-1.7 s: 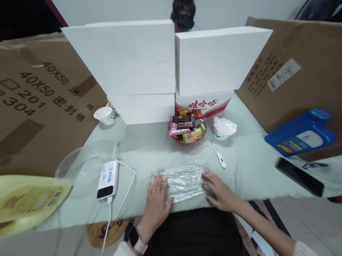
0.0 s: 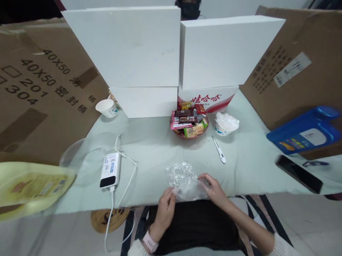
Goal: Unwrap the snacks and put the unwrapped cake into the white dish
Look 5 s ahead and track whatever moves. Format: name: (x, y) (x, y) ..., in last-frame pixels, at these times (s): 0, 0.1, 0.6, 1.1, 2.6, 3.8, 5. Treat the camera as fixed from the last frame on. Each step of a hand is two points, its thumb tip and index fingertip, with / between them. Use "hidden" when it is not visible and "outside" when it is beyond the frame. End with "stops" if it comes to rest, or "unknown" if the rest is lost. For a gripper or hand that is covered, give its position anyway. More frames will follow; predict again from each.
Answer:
clear plastic wrap sheet: (184, 181) (183, 178) (178, 179) (179, 177) (184, 180) (187, 182) (218, 146)
left hand: (175, 192)/(181, 194) (173, 186)/(178, 190) (170, 185)/(163, 174) (181, 196)/(181, 180) (172, 179)/(168, 169) (187, 183)/(189, 185) (175, 185)/(177, 182)
right hand: (199, 181)/(198, 182) (195, 177)/(193, 174) (192, 176)/(186, 165) (191, 182)/(186, 174) (199, 179)/(192, 171) (192, 184)/(189, 182) (223, 145)/(223, 143)

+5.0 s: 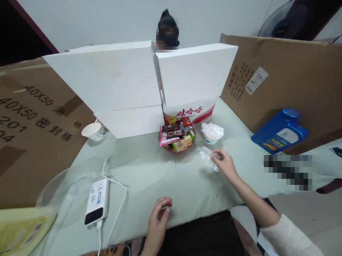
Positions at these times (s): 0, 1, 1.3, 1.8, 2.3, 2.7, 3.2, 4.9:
clear plastic wrap sheet: (208, 158) (215, 128) (215, 129) (215, 129) (214, 127) (216, 126) (218, 130) (183, 162)
paper cup holding plastic wrappers: (212, 134) (215, 130) (215, 130) (215, 130) (214, 130) (215, 130) (216, 134) (186, 163)
left hand: (169, 208)/(172, 203) (170, 208)/(171, 207) (170, 210)/(171, 209) (170, 212)/(171, 211) (166, 213)/(169, 211) (165, 214)/(168, 213) (165, 211)/(168, 210) (161, 217)/(164, 215)
right hand: (212, 156)/(213, 154) (208, 137)/(208, 134) (208, 137)/(210, 136) (208, 138)/(209, 137) (212, 138)/(211, 132) (214, 137)/(208, 129) (216, 142)/(210, 137) (189, 149)/(187, 145)

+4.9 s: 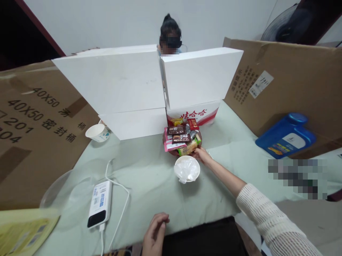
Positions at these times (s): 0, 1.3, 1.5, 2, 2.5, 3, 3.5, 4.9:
brown bowl of packaged snacks: (182, 139) (226, 166) (227, 214) (215, 220) (224, 229) (214, 220) (190, 199) (188, 195)
small red snack packet: (193, 124) (228, 134) (216, 157) (205, 167) (232, 181) (232, 181) (232, 181) (194, 179)
left hand: (164, 222)/(167, 219) (162, 210)/(164, 201) (185, 206)/(179, 177) (189, 185)/(190, 166) (215, 189)/(211, 167) outside/(226, 214) (185, 222)/(194, 198) (183, 221)/(190, 197)
right hand: (192, 152)/(190, 147) (254, 175)/(240, 165) (254, 199)/(237, 187) (244, 214)/(225, 204) (254, 219)/(233, 209) (245, 220)/(224, 203) (212, 199)/(204, 189) unknown

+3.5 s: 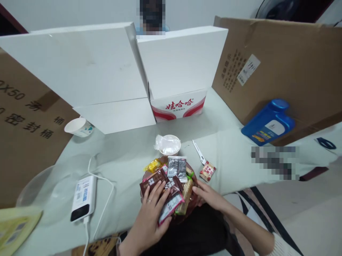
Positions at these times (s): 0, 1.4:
small red snack packet: (207, 171) (175, 171)

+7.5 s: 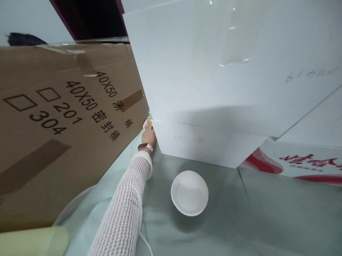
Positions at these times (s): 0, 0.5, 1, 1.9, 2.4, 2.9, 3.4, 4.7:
empty white paper cup: (189, 193) (189, 193) (215, 202) outside stops
white square dish of wrapped snacks: (148, 122) (151, 140) (158, 175) (273, 247) outside stops
white power bank: hidden outside outside outside outside outside outside (110, 246)
white charging cable: (148, 245) (148, 245) (148, 245) (148, 245) outside outside outside outside
yellow cake packet in plastic wrap: hidden hidden (158, 184) outside outside stops

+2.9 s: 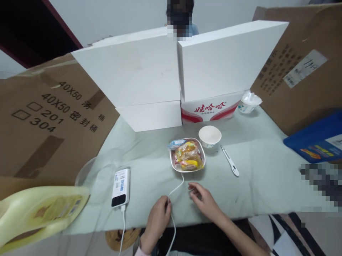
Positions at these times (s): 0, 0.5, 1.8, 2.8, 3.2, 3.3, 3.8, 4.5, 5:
white square dish of wrapped snacks: (187, 156) (187, 156) (187, 156) (185, 150) stops
white power bank: (121, 188) (120, 189) (112, 176) stops
white charging cable: (171, 201) (133, 185) stops
yellow cake packet in plastic wrap: (189, 164) (189, 164) (189, 164) (189, 157) (199, 178) (198, 184) (197, 187) (199, 189) (199, 191)
left hand: (169, 205)/(172, 208) (113, 192)/(99, 186) (114, 186)/(119, 178) (182, 163)/(174, 147) (182, 188)/(183, 176) (179, 190)/(182, 179) (178, 183)/(180, 182) (177, 192)/(181, 192) (179, 217)/(183, 217)
right hand: (193, 194)/(187, 185) (182, 210)/(175, 204) (204, 190)/(199, 176) (195, 159)/(198, 150) (211, 185)/(204, 178) (214, 194)/(201, 185) (209, 185)/(206, 185) (227, 184)/(223, 179) (225, 213)/(224, 214)

